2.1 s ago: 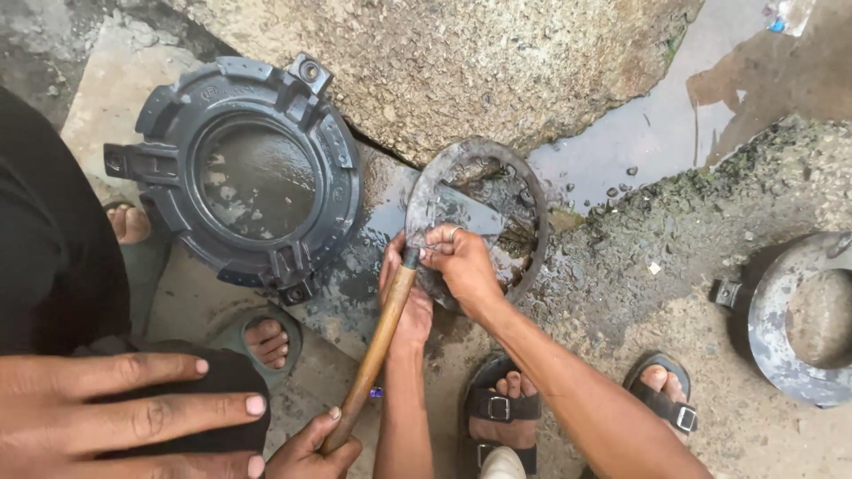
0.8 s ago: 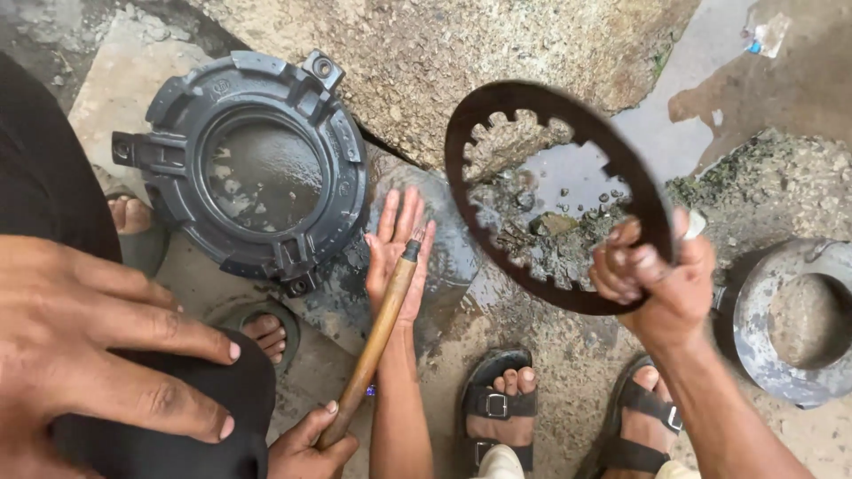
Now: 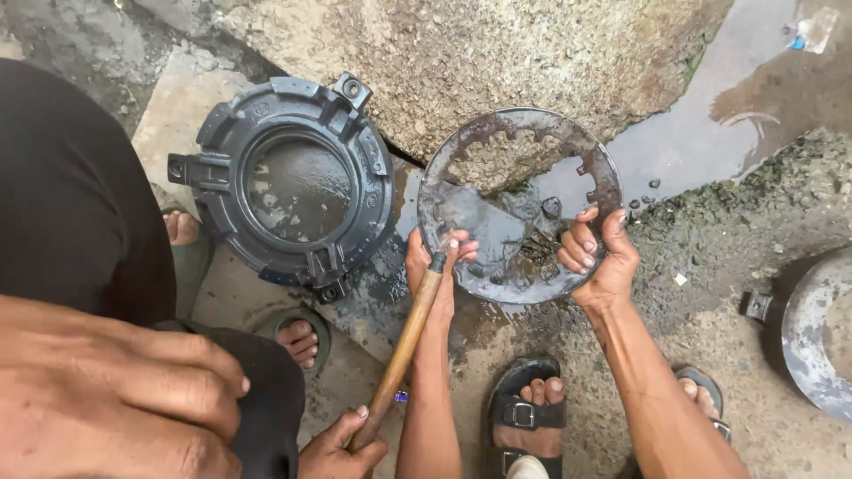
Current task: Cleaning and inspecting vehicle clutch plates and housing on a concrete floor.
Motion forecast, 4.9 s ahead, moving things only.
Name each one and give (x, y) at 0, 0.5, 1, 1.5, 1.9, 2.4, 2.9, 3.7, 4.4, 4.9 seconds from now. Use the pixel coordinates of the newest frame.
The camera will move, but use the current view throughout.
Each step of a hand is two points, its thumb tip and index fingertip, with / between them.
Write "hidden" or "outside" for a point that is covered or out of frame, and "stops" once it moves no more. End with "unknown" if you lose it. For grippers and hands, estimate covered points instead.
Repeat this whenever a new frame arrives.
thin toothed metal spring ring: (519, 206) (532, 208) (530, 194) (512, 164) (494, 172) (494, 190) (504, 157) (511, 107) (273, 172) (332, 181)
left hand: (457, 237)/(442, 226) (469, 245)/(447, 210) (474, 248)/(450, 204) (467, 240)/(447, 202) (429, 235)/(422, 190) (397, 221)/(413, 186) (404, 208)/(413, 172) (398, 232)/(426, 198) (401, 228)/(427, 192) (433, 250)/(455, 224)
right hand: (630, 213)/(591, 220) (629, 221)/(595, 229) (628, 218)/(591, 223) (599, 217)/(569, 217) (571, 185)/(553, 177) (574, 220)/(558, 205) (567, 222)/(558, 212) (597, 152)/(582, 126) (351, 167)/(328, 157) (519, 232)/(552, 224)

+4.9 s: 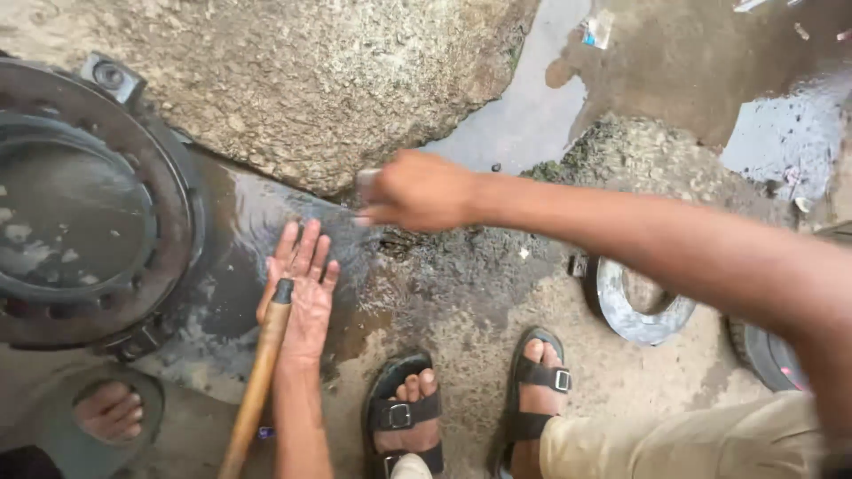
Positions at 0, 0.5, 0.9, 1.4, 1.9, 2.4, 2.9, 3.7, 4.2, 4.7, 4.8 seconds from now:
thick steel clutch pressure plate: (643, 290) (663, 266) (671, 271) (493, 223) (431, 213) (436, 239) (450, 267) (469, 195) (456, 188) (454, 153) (456, 152)
left hand: (269, 261)/(293, 225) (342, 282)/(361, 264) (395, 327)/(412, 301) (305, 333)/(316, 300) (390, 235)/(381, 211) (382, 391)/(389, 372) (346, 371)/(365, 340) (404, 230)/(419, 210) (352, 210)/(389, 195) (363, 204)/(395, 186) (363, 206)/(395, 187)
right hand: (362, 225)/(395, 209) (590, 246)/(629, 265) (669, 247)/(666, 259) (524, 193)/(506, 191) (390, 148)/(411, 166) (391, 201)/(422, 201) (430, 221)/(463, 215) (423, 140)/(432, 145) (398, 231)/(391, 191) (386, 202)/(384, 143) (366, 166)/(375, 108)

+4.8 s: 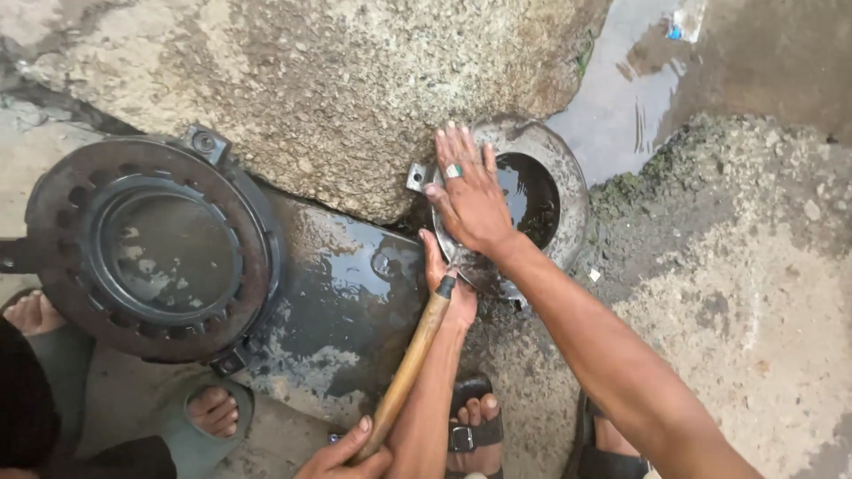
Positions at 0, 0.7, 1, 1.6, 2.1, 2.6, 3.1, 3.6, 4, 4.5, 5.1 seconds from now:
thick steel clutch pressure plate: (509, 206) (508, 208) (498, 210) (507, 211) (509, 214) (517, 206) (518, 204) (522, 207) (520, 208) (531, 208) (517, 204)
left hand: (423, 234)/(455, 213) (420, 237)/(452, 217) (412, 241)/(442, 220) (420, 237)/(465, 227) (420, 239)/(466, 231) (425, 241)/(461, 224) (429, 241)/(480, 236) (432, 248)/(459, 224) (430, 244)/(459, 218) (438, 245)/(461, 221) (430, 241)/(456, 221)
right hand: (426, 198)/(435, 142) (431, 158)/(462, 106) (425, 174)/(452, 122) (526, 170)/(573, 150) (527, 252)/(565, 223) (450, 254)/(495, 203) (453, 253)/(500, 200) (436, 285)/(437, 222) (442, 277)/(441, 215) (432, 235)/(452, 172) (431, 235)/(453, 166)

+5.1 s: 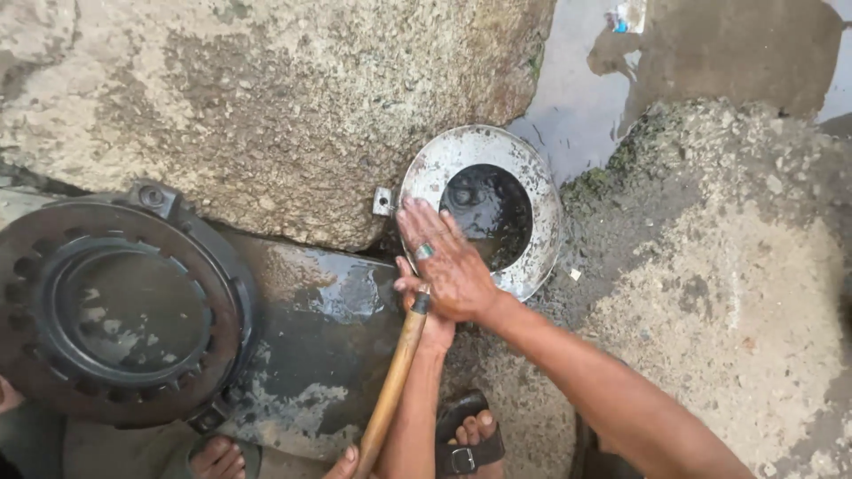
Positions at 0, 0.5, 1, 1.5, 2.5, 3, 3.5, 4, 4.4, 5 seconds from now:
thick steel clutch pressure plate: (481, 217) (488, 222) (478, 219) (480, 222) (482, 220) (488, 206) (499, 263) (487, 271) (502, 272) (488, 288)
left hand: (401, 264)/(425, 240) (405, 268)/(435, 247) (399, 268)/(421, 244) (399, 259)/(445, 247) (415, 276)/(455, 250) (433, 276)/(454, 261) (410, 260)/(474, 229) (424, 273)/(461, 254) (444, 255)/(494, 237) (420, 280)/(485, 244)
right hand: (399, 260)/(411, 189) (428, 188)/(459, 135) (420, 188)/(445, 126) (515, 204)/(530, 161) (476, 342)/(477, 281) (450, 284)/(443, 214) (500, 318)/(477, 255) (447, 300)/(437, 250) (463, 259)/(482, 227) (464, 291)/(469, 230)

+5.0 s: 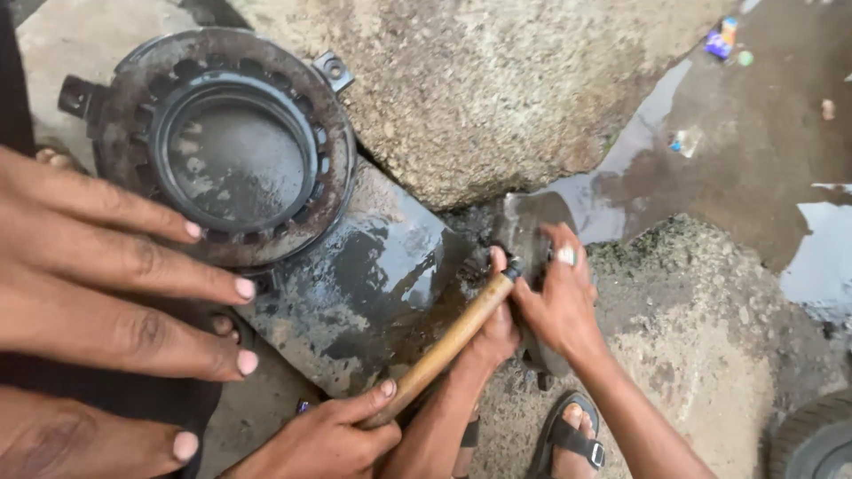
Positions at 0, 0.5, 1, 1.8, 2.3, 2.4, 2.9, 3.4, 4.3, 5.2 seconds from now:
thick steel clutch pressure plate: (543, 283) (549, 279) (562, 282) (555, 296) (552, 292) (557, 290) (594, 241) (543, 221) (566, 219) (543, 209)
left hand: (491, 249)/(554, 247) (502, 251)/(549, 267) (527, 259)/(556, 249) (526, 279)/(555, 289) (516, 283)/(543, 296) (518, 279)/(548, 294) (509, 279)/(574, 253) (500, 300)/(518, 221) (422, 296)/(428, 292) (365, 375)/(346, 407)
right hand: (519, 278)/(549, 229) (538, 228)/(562, 196) (546, 264)/(551, 216) (578, 241)/(583, 247) (580, 196)/(570, 206) (557, 197)/(569, 220) (610, 189)/(636, 224) (525, 207)/(561, 218) (538, 267)/(546, 223) (542, 204)/(543, 167)

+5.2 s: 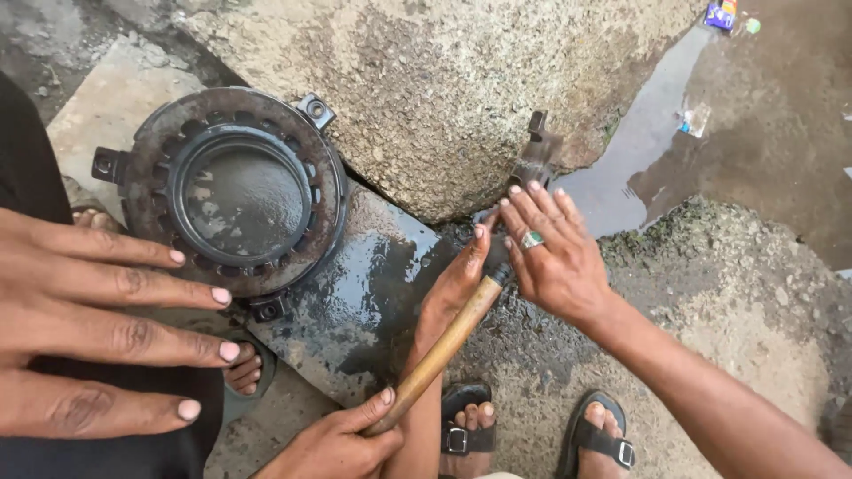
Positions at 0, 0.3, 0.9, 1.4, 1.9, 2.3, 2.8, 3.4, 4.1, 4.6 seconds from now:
thick steel clutch pressure plate: (519, 210) (513, 208) (498, 215) (514, 224) (570, 231) (537, 266) (521, 261) (505, 257) (502, 264) (487, 254)
left hand: (374, 390)/(356, 422) (367, 393)/(352, 416) (370, 399)/(347, 420) (476, 276)/(510, 270) (499, 263)/(533, 260) (454, 253)/(521, 243) (446, 246)/(509, 233) (447, 250)/(515, 225) (436, 252)/(484, 231) (439, 256)/(497, 240)
right hand: (517, 206)/(513, 171) (520, 200)/(509, 171) (540, 157)/(500, 176) (556, 194)/(514, 215) (617, 232)/(572, 254) (555, 255)/(540, 291) (522, 265)/(517, 277) (510, 262)/(520, 257) (477, 266)/(458, 242) (499, 287)/(474, 265)

